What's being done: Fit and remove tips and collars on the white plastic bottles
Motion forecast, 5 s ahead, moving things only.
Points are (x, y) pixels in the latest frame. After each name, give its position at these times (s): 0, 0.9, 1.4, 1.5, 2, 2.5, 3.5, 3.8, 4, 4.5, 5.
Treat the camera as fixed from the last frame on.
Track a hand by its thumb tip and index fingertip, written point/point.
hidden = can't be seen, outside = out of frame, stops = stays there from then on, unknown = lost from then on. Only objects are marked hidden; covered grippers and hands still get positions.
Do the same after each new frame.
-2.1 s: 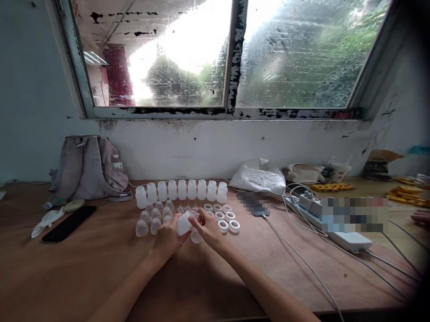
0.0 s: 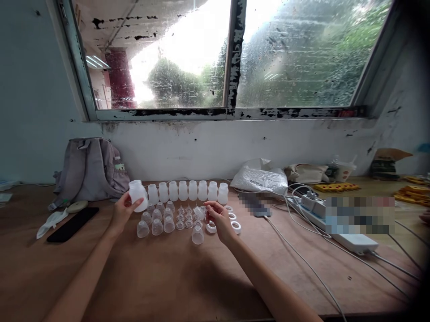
white plastic bottle: (138, 197) (131, 205) stops
clear dome cap: (198, 235) (198, 235) (198, 235) (198, 236) (144, 211) (133, 220) stops
white collar ring: (200, 214) (201, 215) (202, 219) (201, 219) (201, 220) (195, 230) (187, 230) (186, 230) (187, 231) (186, 233) (179, 223)
clear silicone nipple: (205, 211) (206, 211) (205, 215) (204, 216) (205, 216) (197, 224) (188, 225) (188, 226) (189, 227) (190, 230) (189, 232)
left hand: (142, 199)/(138, 192) (133, 213)/(129, 209) (178, 226)/(177, 221) (197, 236)/(193, 222) (149, 211)/(146, 204) (135, 216)/(133, 208) (190, 234)/(191, 222) (188, 234)/(189, 226) (189, 235)/(189, 227) (188, 238)/(192, 227) (181, 227)/(182, 216)
right hand: (208, 205)/(205, 205) (207, 206)/(204, 207) (205, 213)/(202, 214) (204, 213)/(204, 215) (207, 212)/(203, 214) (199, 222)/(196, 225) (191, 229)/(192, 228) (194, 230)/(193, 229) (194, 231)/(194, 230) (198, 234)/(193, 230) (196, 234)/(189, 229)

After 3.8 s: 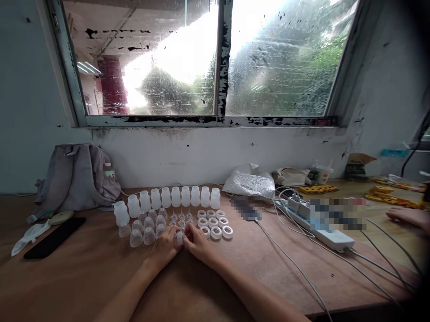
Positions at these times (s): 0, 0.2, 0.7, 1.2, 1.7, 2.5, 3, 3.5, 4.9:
white collar ring: (179, 238) (180, 239) (179, 241) (172, 230) (165, 227) (166, 226) (179, 232) (189, 224) (229, 215)
clear silicone nipple: (181, 233) (182, 234) (183, 237) (182, 240) (192, 225) (188, 210) stops
left hand: (182, 241)/(182, 233) (182, 242)/(182, 234) (181, 246)/(185, 234) (174, 235)/(175, 223) (172, 229)/(169, 217) (172, 230)/(172, 218) (185, 239)/(183, 227) (183, 236)/(184, 222) (172, 231)/(177, 228)
right hand: (187, 237)/(186, 237) (187, 239)/(187, 237) (191, 242)/(186, 237) (189, 241)/(182, 236) (191, 226)/(191, 225) (190, 205)/(189, 207) (190, 228)/(187, 228) (195, 232)/(194, 233) (200, 225)/(199, 223)

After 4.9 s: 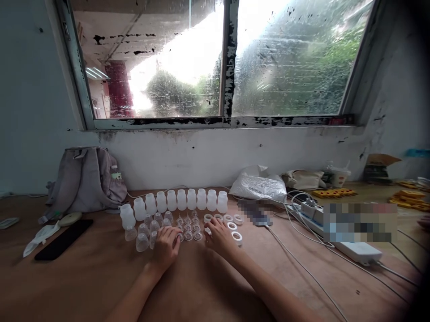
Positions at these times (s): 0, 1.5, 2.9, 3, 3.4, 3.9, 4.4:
white collar ring: (209, 230) (197, 231) (195, 246) (195, 247) (196, 249) (193, 244) (196, 243)
clear silicone nipple: (179, 237) (193, 250) (194, 252) (194, 252) (196, 253) (191, 246) (192, 243)
left hand: (178, 236)/(183, 233) (193, 246)/(191, 239) (190, 243)/(193, 240) (190, 246)/(193, 243) (192, 250)/(194, 249) (190, 237)/(191, 241) (193, 245)/(196, 241)
right hand: (207, 230)/(206, 228) (202, 239)/(197, 223) (198, 256)/(196, 244) (199, 258)/(195, 244) (198, 259)/(194, 245) (197, 251)/(192, 238) (199, 243)/(199, 241)

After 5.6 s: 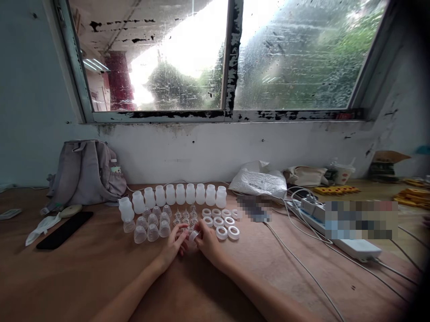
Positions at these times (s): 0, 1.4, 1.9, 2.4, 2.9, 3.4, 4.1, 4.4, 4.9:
white plastic bottle: (221, 197) (221, 197) (221, 197) (220, 197) (197, 230) stops
white collar ring: (193, 236) (191, 235) (189, 234) (188, 232) (183, 226) (183, 229) (181, 234) stops
clear silicone nipple: (188, 236) (186, 233) (183, 232) (182, 231) (177, 225) (177, 229) (176, 234) stops
left hand: (188, 231)/(189, 227) (190, 236)/(188, 229) (186, 230)/(186, 230) (184, 228)/(185, 230) (176, 223)/(180, 227) (178, 224)/(178, 234) (176, 223)/(173, 241) (176, 223)/(174, 239) (176, 224)/(174, 236)
right hand: (197, 236)/(196, 232) (199, 237)/(192, 233) (219, 203)/(223, 196) (219, 195)/(224, 194) (199, 238)/(199, 222) (203, 236)/(199, 221) (203, 239)/(197, 225) (202, 239)/(197, 224) (199, 241)/(201, 225)

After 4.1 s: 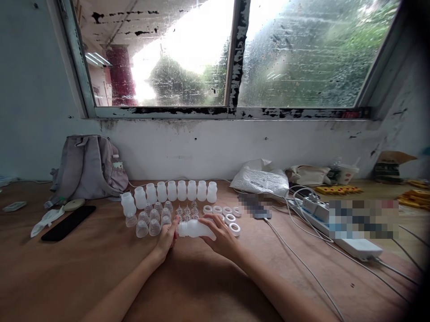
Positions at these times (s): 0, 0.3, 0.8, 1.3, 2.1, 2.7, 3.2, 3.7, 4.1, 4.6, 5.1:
white plastic bottle: (198, 229) (198, 229) (200, 229) (199, 230) (202, 227) (200, 231) (201, 232) (206, 238) (200, 231) (204, 234) (207, 226)
white collar ring: (183, 229) (183, 229) (183, 228) (182, 229) (186, 225) (185, 225) (186, 227) (189, 230) (186, 225) (189, 227) (195, 213)
clear silicone nipple: (177, 229) (178, 229) (178, 228) (176, 229) (180, 224) (180, 223) (181, 226) (183, 228) (180, 223) (183, 224) (189, 207)
left hand: (178, 219)/(174, 236) (178, 219)/(176, 234) (178, 220)/(175, 232) (177, 217)/(173, 234) (182, 220)/(182, 226) (182, 221)/(185, 217) (186, 226)/(189, 222) (189, 236)/(191, 223) (185, 224)/(188, 222) (188, 227)/(190, 222) (171, 218)/(170, 215)
right hand: (204, 235)/(199, 221) (204, 235)/(199, 220) (201, 237)/(202, 221) (200, 237)/(201, 222) (202, 235)/(204, 220) (202, 233)/(201, 229) (201, 238)/(201, 229) (207, 225)/(200, 237) (199, 237)/(199, 228) (202, 235)/(202, 232) (207, 224)/(207, 221)

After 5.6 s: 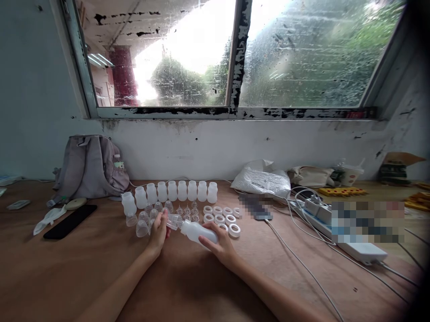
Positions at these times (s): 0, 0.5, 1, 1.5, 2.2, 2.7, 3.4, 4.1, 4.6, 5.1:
white plastic bottle: (200, 234) (199, 238) (200, 245) (200, 250) (221, 195) stops
clear dome cap: (173, 222) (178, 231) (177, 238) (176, 242) (225, 184) stops
white collar ring: (185, 227) (182, 233) (182, 239) (182, 244) (224, 188) stops
white collar ring: (209, 218) (209, 218) (209, 218) (209, 218) (209, 218) (209, 218) (208, 219) (196, 229) (198, 234) (197, 235)
clear silicone nipple: (179, 224) (176, 230) (176, 237) (175, 242) hidden hidden hidden hidden hidden hidden
clear silicone nipple: hidden hidden (193, 226) (193, 226) (193, 226) (193, 226) (193, 226) (193, 226) (195, 239) (196, 240)
left hand: (167, 212)/(169, 222) (174, 218)/(178, 227) (174, 226)/(174, 235) (173, 234)/(175, 239) (178, 208)/(178, 202) (176, 225)/(180, 224) (191, 220)/(189, 221) (187, 219)/(189, 221) (196, 234)/(198, 233) (194, 231)/(197, 233)
right hand: (201, 237)/(202, 231) (199, 241)/(199, 235) (198, 245)/(198, 241) (198, 255)/(199, 248) (216, 203)/(219, 197) (221, 197)/(224, 193) (211, 218)/(211, 217) (199, 236)/(198, 226) (198, 244)/(199, 232) (198, 245)/(199, 231)

